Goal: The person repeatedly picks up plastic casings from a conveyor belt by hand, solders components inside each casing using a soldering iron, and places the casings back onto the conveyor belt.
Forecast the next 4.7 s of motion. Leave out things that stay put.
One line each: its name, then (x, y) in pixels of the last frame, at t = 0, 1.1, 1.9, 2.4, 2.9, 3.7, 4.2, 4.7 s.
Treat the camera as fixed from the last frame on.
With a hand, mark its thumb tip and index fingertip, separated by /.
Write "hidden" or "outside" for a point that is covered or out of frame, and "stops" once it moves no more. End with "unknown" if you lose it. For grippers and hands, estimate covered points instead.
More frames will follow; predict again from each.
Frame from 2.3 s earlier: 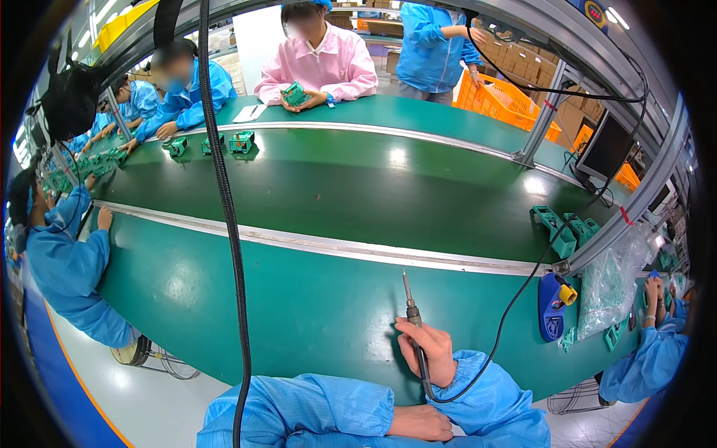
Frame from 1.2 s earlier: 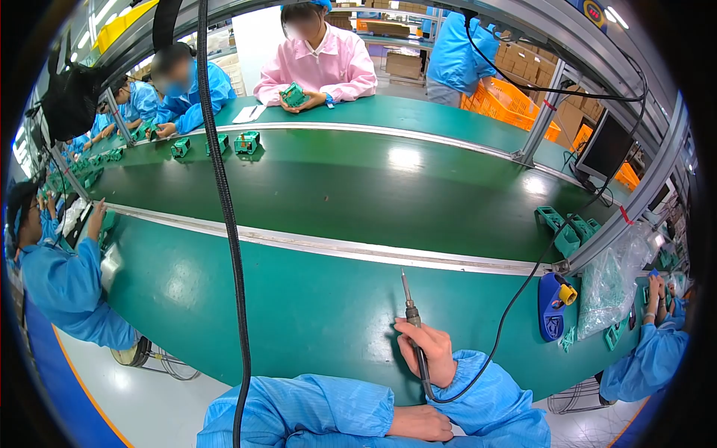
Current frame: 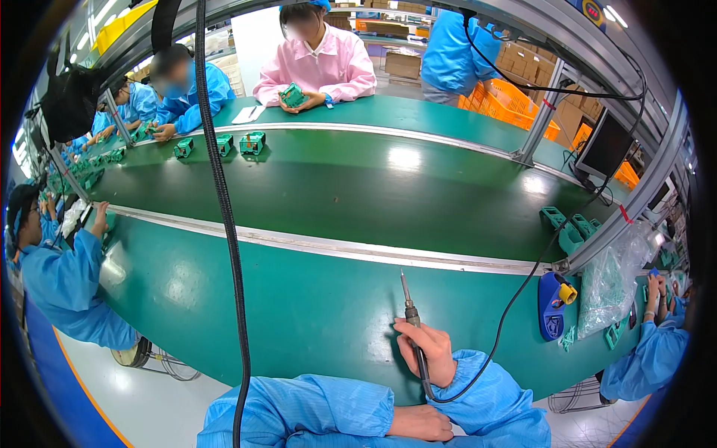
soldering iron: (417, 339) (415, 339) (423, 331) (433, 322) (423, 332) (418, 334) (438, 340) (512, 323)
green plastic casing with speaker: hidden (190, 289) (190, 289) (190, 289) (192, 282) (196, 284) (314, 300) (414, 331)
left hand: (436, 441)/(441, 435) (436, 441)/(440, 435) (437, 432)/(456, 426) (288, 395)/(292, 384) (185, 327)/(188, 289) (175, 325)/(177, 302) (302, 355)/(314, 329) (403, 381)/(421, 361)
right hand: (402, 339)/(400, 325) (401, 339)/(398, 325) (408, 328)/(406, 314) (419, 316)/(424, 304) (409, 329)/(412, 321) (404, 332)/(405, 322) (421, 334)/(425, 316) (496, 322)/(501, 304)

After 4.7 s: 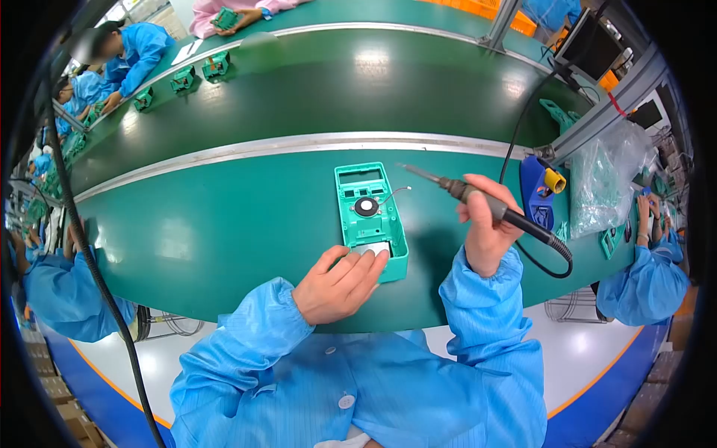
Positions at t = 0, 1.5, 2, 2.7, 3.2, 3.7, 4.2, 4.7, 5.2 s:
soldering iron: (484, 202) (424, 249) (424, 249) (429, 237) (428, 236) (428, 237) (431, 237) (451, 213) (455, 195)
green plastic casing with speaker: (370, 220) (365, 214) (365, 214) (365, 214) (365, 214) (365, 213) (365, 213) (366, 198) (367, 84)
right hand: (463, 199)/(466, 177) (393, 242)/(399, 234) (394, 242)/(398, 234) (397, 235)/(401, 223) (396, 234)/(400, 223) (397, 236)/(400, 225) (398, 234)/(403, 223) (424, 212)/(433, 189) (438, 187)/(447, 167)

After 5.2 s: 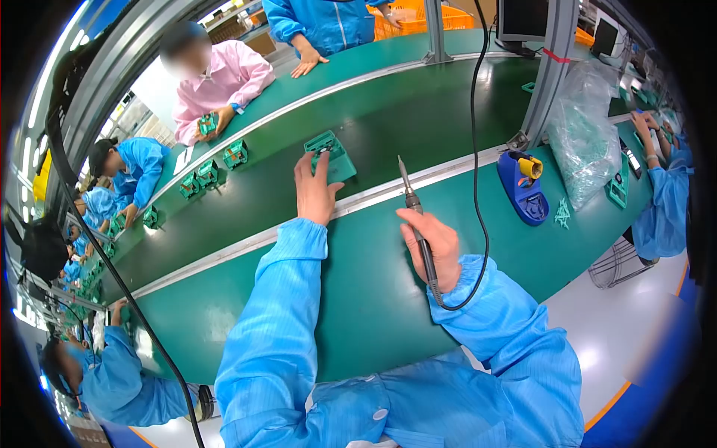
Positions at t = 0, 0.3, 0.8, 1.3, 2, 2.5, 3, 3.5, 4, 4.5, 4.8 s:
soldering iron: (420, 230) (417, 232) (398, 261) (389, 268) (386, 285) (407, 288) (398, 296) (396, 296) (397, 295) (400, 281) (399, 279)
green plastic casing with speaker: (329, 158) (320, 171) stops
green plastic casing with speaker: hidden hidden (143, 333) (143, 333) (211, 300) (300, 277) (303, 279) (307, 279) (311, 278) (316, 279) (317, 280)
left hand: (335, 182)/(325, 153) (354, 240)/(342, 217) (366, 294)/(365, 283) (184, 353)/(168, 327) (270, 334)/(260, 313) (371, 328)/(372, 314) stops
right hand: (405, 228)/(402, 210) (403, 231)/(399, 214) (386, 256)/(373, 244) (379, 263)/(362, 254) (367, 288)/(360, 273) (377, 291)/(378, 281) (369, 298)/(370, 289) (367, 297)/(370, 288) (368, 298)/(371, 289) (372, 287)/(373, 277) (371, 286)/(373, 276)

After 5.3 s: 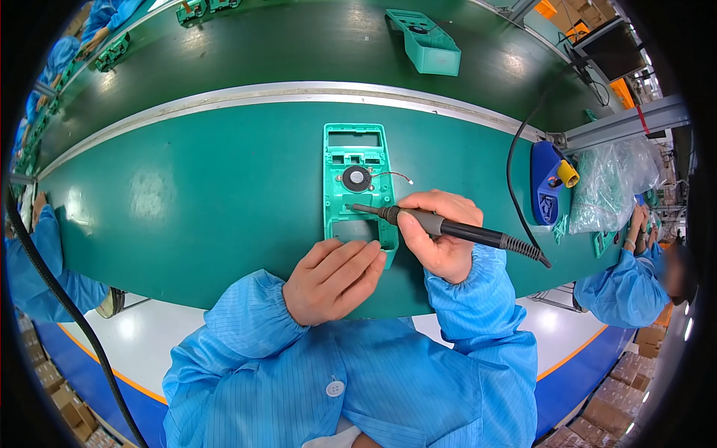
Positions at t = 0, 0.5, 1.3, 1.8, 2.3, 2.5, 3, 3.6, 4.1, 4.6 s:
soldering iron: (439, 225) (439, 226) (474, 201) (475, 193) (442, 191) (431, 195) (430, 177) (427, 176) stops
green plastic casing with speaker: (358, 192) (359, 192) (366, 177) (349, 14) (344, 10) stops
right hand: (396, 217)/(404, 205) (396, 217)/(404, 205) (441, 196)/(466, 162) (447, 179)/(465, 153) (420, 180)/(424, 162) (408, 184)/(408, 165) (410, 170)/(407, 147) (406, 175)/(403, 148) (403, 173)/(400, 147) (399, 179)/(401, 151)

